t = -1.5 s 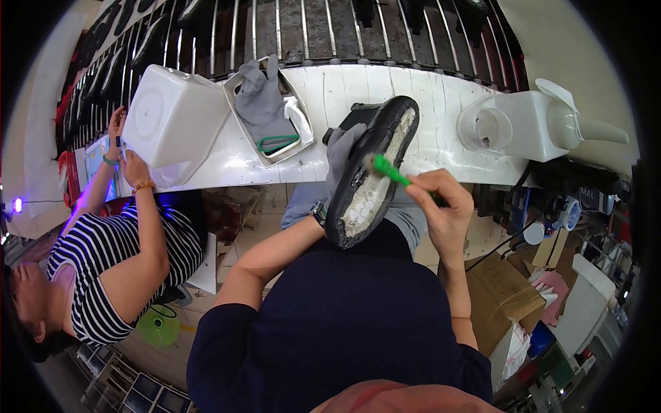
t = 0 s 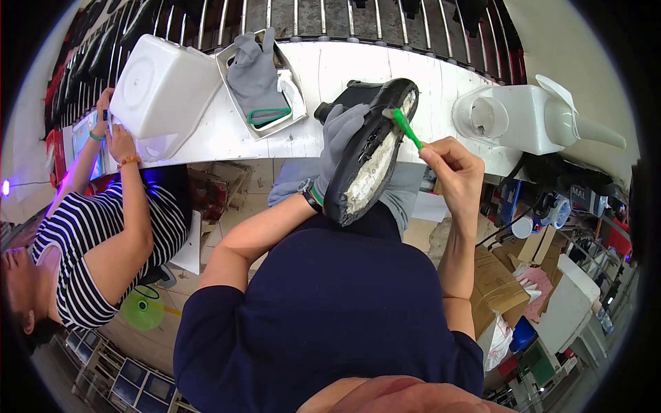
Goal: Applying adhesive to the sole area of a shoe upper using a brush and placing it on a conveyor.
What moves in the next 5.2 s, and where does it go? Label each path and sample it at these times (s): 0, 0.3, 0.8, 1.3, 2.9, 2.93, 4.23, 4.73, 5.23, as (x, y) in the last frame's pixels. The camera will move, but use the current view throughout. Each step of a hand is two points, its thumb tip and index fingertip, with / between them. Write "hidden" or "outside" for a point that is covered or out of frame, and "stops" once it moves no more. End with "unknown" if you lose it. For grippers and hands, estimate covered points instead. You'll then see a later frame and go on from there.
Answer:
green toothbrush: (410, 132) (389, 185) (402, 178) (426, 203) (508, 105) (509, 118) (442, 159) (444, 90) (423, 17)
black ankle boot upper: (370, 153) (372, 150) (375, 148) (389, 148) (358, 88) (357, 88) (381, 121) (390, 128) (382, 125)
left hand: (383, 151)/(361, 116) (386, 154)/(365, 121) (395, 154)/(380, 106) (395, 180)/(408, 114) (361, 133)/(370, 86) (359, 130)/(365, 83) (351, 73)/(379, 83) (382, 100)/(384, 78) (387, 120)/(370, 82)
right hand: (422, 150)/(422, 152) (403, 194)/(409, 189) (415, 186)/(421, 177) (434, 207)/(442, 191) (518, 129)/(523, 124) (513, 135)/(517, 132) (458, 163)/(459, 146) (458, 106)/(462, 97) (446, 38)/(445, 35)

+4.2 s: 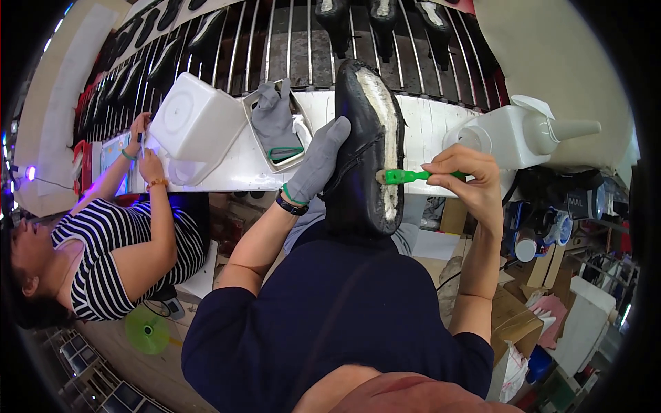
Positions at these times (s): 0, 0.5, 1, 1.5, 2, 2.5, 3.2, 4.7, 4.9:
green toothbrush: (415, 177) (411, 121) (392, 65) (399, 131) (401, 164) (405, 184) (400, 182) (397, 172) (398, 155)
black ankle boot upper: (368, 153) (372, 156) (368, 156) (359, 160) (357, 157) (357, 154) (365, 198) (361, 177) (360, 170)
left hand: (342, 115)/(366, 123) (361, 133)/(368, 119) (368, 149)/(360, 123) (347, 131)/(360, 131) (337, 121)/(353, 127) (339, 107)/(359, 126) (389, 185)/(405, 175) (368, 128)/(385, 138) (359, 118)/(377, 131)
right hand: (429, 178)/(427, 164) (424, 131)/(425, 124) (410, 80)/(411, 77) (414, 131)/(418, 128) (414, 170)/(416, 165) (418, 185)/(420, 178) (412, 187)/(411, 175) (411, 179)/(412, 171) (413, 166)/(415, 162)

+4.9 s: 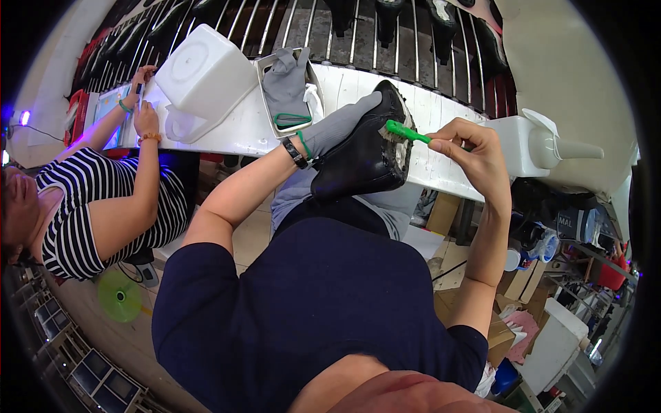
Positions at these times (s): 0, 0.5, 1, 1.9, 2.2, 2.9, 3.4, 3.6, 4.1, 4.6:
green toothbrush: (416, 136) (423, 179) (423, 150) (430, 184) (482, 132) (478, 156) (438, 129) (431, 139) (437, 161) (454, 164)
black ankle boot upper: (370, 150) (369, 154) (368, 148) (369, 145) (350, 124) (344, 106) (373, 156) (376, 167) (373, 177) (361, 126)
left hand: (378, 97)/(392, 115) (381, 106)/(392, 125) (377, 100)/(386, 119) (373, 96)/(382, 114) (360, 93)/(386, 117) (350, 83)/(375, 88) (395, 150)/(409, 136) (401, 167)/(418, 155) (423, 206)/(445, 201) (378, 99)/(401, 114)
right hand: (430, 149)/(432, 146) (438, 179)/(441, 169) (436, 156)/(437, 152) (442, 184)/(441, 174) (481, 153)/(478, 146) (468, 165)/(468, 161) (440, 131)/(440, 127) (435, 141)/(436, 132) (438, 158)/(437, 148) (459, 163)/(455, 158)

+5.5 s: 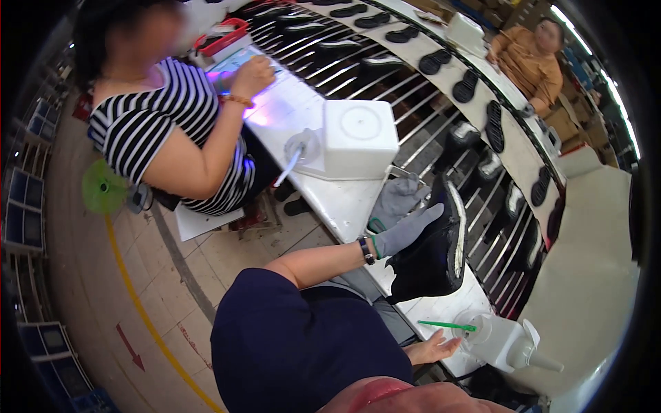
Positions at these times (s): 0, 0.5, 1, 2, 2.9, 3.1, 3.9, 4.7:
green toothbrush: (447, 325) (447, 325) (447, 325) (447, 325) (447, 325) (447, 325) (443, 333) (466, 343)
black ankle boot upper: (436, 248) (462, 256) (452, 122) (424, 110) stops
black ankle boot upper: (483, 173) (483, 173) (483, 173) (483, 170) (494, 186) (513, 215) (408, 257) (402, 257)
left hand: (439, 205)/(446, 211) (393, 220)/(397, 230) (360, 220)/(352, 227) (358, 223)/(353, 228) (366, 198)/(357, 200) (399, 217)/(403, 207) (417, 284)/(427, 255) (415, 285)/(420, 252)
right hand: (442, 333)/(456, 339) (455, 295)/(462, 276) (452, 121)/(450, 120) (468, 164)/(497, 178) (504, 179)/(522, 189) (546, 219)/(550, 217) (447, 333)/(447, 329) (464, 354)/(466, 355)

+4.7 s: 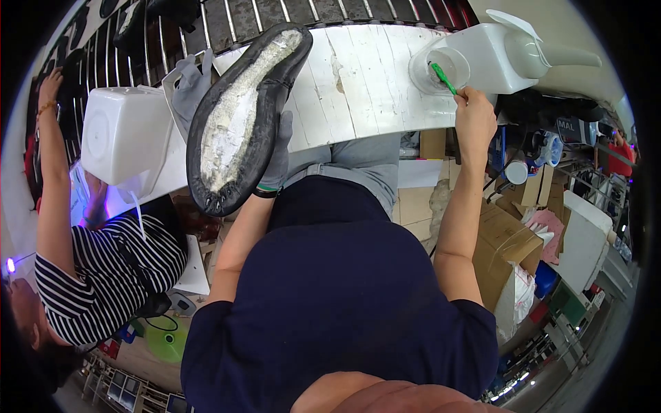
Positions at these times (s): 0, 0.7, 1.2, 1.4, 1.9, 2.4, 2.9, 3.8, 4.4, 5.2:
green toothbrush: (447, 83) (435, 69) (314, 133) (319, 107) (329, 55) (331, 61) (319, 94) (301, 198) (280, 211) (282, 50)
black ankle boot upper: (243, 119) (310, 120) (300, 118) (302, 118) (302, 118) (302, 121) (297, 122) (295, 115) (303, 145) (308, 85)
left hand: (289, 116)/(252, 89) (318, 113)/(296, 85) (320, 119)/(277, 99) (320, 118)/(281, 102) (314, 115)/(283, 101) (312, 119)/(282, 102) (311, 119)/(279, 102) (323, 113)/(282, 78) (329, 152)/(306, 87) (296, 124)/(313, 85)
right hand: (459, 96)/(463, 95) (447, 83)/(440, 74) (349, 145)/(348, 132) (356, 123)/(356, 114) (359, 73)/(364, 77) (365, 76)/(368, 79) (359, 105)/(359, 105) (348, 162)/(346, 158) (362, 169)/(362, 149) (378, 42)/(382, 28)

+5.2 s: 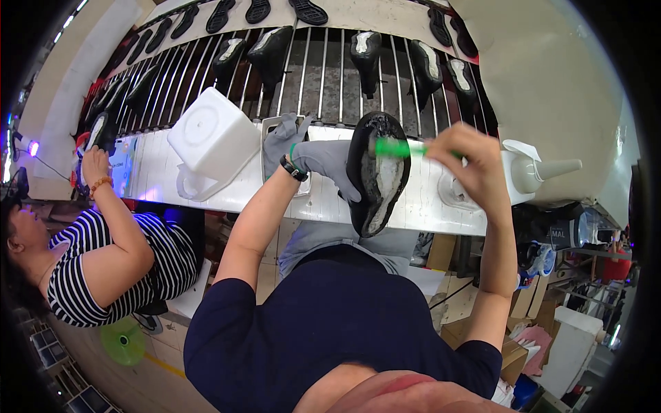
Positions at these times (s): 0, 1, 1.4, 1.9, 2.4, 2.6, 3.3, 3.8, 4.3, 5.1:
green toothbrush: (408, 150) (466, 197) (468, 197) (406, 197) (392, 176) (389, 163) (391, 160) (388, 156) (401, 182) (407, 239)
black ankle boot upper: (378, 173) (368, 203) (361, 195) (373, 207) (376, 209) stops
left hand: (357, 198)/(376, 175) (357, 170)/(381, 180) (343, 162)/(372, 168) (354, 175)/(373, 184) (357, 174)/(375, 185) (358, 174)/(376, 183) (362, 177)/(374, 184) (362, 176)/(374, 186) stops
right hand: (431, 158)/(434, 150) (470, 209)/(474, 212) (470, 209)/(466, 208) (416, 201)/(415, 197) (403, 180)/(405, 179) (397, 167)/(402, 168) (396, 160)/(402, 163) (395, 156)/(401, 159) (408, 182)/(413, 181) (416, 232)/(417, 228)

